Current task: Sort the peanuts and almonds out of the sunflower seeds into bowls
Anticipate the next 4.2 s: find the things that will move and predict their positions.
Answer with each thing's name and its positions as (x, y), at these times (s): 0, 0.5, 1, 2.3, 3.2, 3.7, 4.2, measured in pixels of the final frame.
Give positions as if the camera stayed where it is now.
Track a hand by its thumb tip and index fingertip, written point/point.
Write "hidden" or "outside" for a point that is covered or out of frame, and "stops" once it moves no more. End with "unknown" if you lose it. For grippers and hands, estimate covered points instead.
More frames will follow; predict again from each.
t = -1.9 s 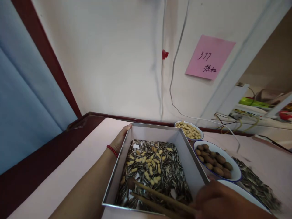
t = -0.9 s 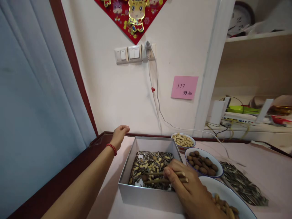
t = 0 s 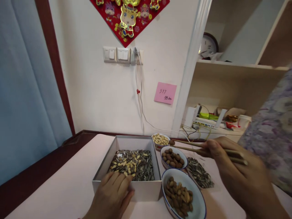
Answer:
gray square box of mixed seeds and nuts: (130, 165) (130, 169) (126, 171) (130, 173) stops
pair of wooden chopsticks: (208, 152) (173, 161) (158, 169) (146, 169) (147, 169) (153, 169) (161, 170)
left hand: (131, 185)/(134, 179) (122, 192)/(127, 198) (120, 201)/(124, 212) (126, 195)/(131, 190) (126, 197)/(132, 193) stops
right hand: (207, 143)/(202, 150) (176, 156)/(171, 162) (155, 163)/(157, 177) (146, 162)/(149, 175) (147, 162)/(150, 175) unknown

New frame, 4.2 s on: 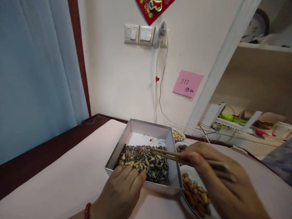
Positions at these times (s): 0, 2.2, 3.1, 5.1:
pair of wooden chopsticks: (188, 161) hidden (166, 155) (203, 170)

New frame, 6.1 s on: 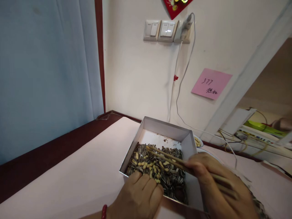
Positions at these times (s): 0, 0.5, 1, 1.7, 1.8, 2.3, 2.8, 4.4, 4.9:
pair of wooden chopsticks: (188, 168) hidden hidden (187, 158) (189, 158) (197, 160) (189, 163) hidden hidden

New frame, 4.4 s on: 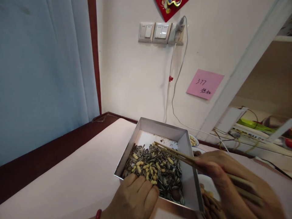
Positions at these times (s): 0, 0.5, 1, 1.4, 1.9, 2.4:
pair of wooden chopsticks: hidden hidden (212, 171) (205, 166) (210, 174) (217, 183)

